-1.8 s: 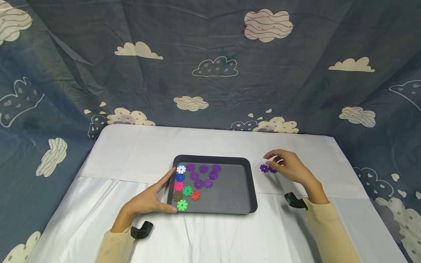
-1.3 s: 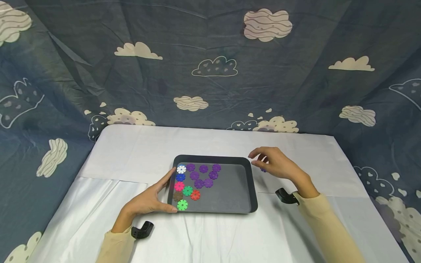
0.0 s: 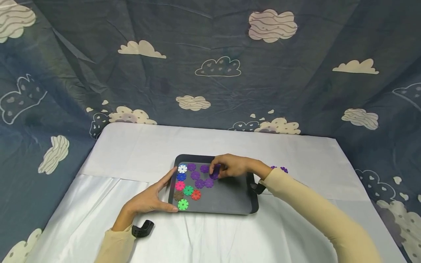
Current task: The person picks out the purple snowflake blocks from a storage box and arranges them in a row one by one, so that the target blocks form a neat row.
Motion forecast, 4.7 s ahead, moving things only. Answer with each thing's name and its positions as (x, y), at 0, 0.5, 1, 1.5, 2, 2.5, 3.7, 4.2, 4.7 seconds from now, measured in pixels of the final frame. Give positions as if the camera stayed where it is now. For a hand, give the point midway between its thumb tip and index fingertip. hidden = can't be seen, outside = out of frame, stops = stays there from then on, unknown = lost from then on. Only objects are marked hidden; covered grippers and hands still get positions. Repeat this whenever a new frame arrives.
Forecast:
purple snowflake block: (214, 175) (215, 176) (216, 176) (216, 177) (217, 177) (218, 174) (234, 164) (252, 161) (273, 160)
right hand: (221, 175) (222, 176) (224, 178) (223, 178) (224, 179) (224, 177) (239, 166) (258, 161) (278, 158)

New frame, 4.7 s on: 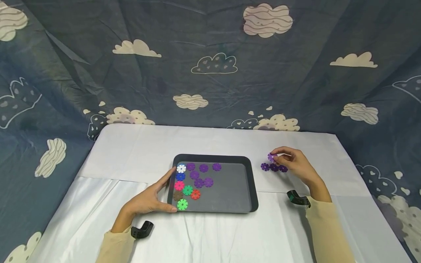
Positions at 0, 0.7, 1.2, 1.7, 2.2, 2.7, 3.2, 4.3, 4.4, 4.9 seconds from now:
purple snowflake block: (272, 157) (284, 161) (291, 164) (292, 167) stops
right hand: (277, 156) (290, 159) (297, 161) (298, 165) (298, 166) (298, 166) (299, 165) (288, 158) (284, 158) (263, 158)

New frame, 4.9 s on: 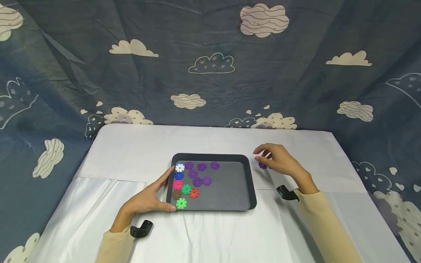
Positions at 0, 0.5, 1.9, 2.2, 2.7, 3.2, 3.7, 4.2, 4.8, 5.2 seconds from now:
purple snowflake block: (207, 180) (207, 180) (207, 180) (207, 181) (208, 178) (211, 176) (214, 176) (215, 173) (223, 164) (235, 160)
right hand: (261, 156) (240, 163) (213, 181) (213, 183) (214, 182) (216, 181) (220, 179) (219, 174) (227, 165) (239, 161)

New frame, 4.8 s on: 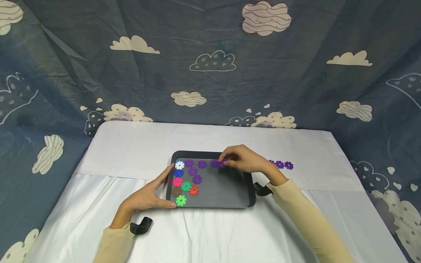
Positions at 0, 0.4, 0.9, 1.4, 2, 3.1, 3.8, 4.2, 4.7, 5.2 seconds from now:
purple snowflake block: (223, 162) (235, 159) (251, 157) (269, 153) (289, 156) (298, 165) stops
right hand: (228, 163) (239, 160) (256, 156) (274, 152) (294, 154) (305, 162) stops

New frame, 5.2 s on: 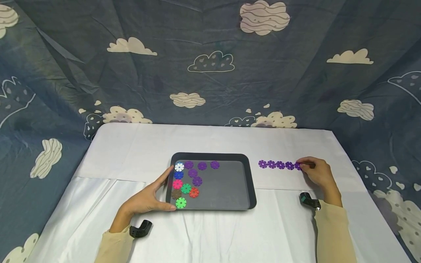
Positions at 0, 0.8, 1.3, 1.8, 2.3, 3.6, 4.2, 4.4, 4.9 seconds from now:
right hand: (304, 162) (295, 153) (277, 150) (258, 151) (236, 159) (205, 178) (203, 181) stops

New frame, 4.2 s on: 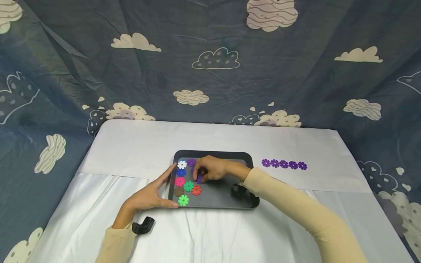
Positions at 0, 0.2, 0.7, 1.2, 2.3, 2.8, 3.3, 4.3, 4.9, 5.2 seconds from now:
purple snowflake block: (199, 179) (199, 179) (200, 178) (201, 177) (209, 172) (221, 166) (245, 162) (269, 173) stops
right hand: (206, 180) (206, 180) (207, 179) (206, 180) (212, 175) (226, 166) (250, 162) (276, 173) stops

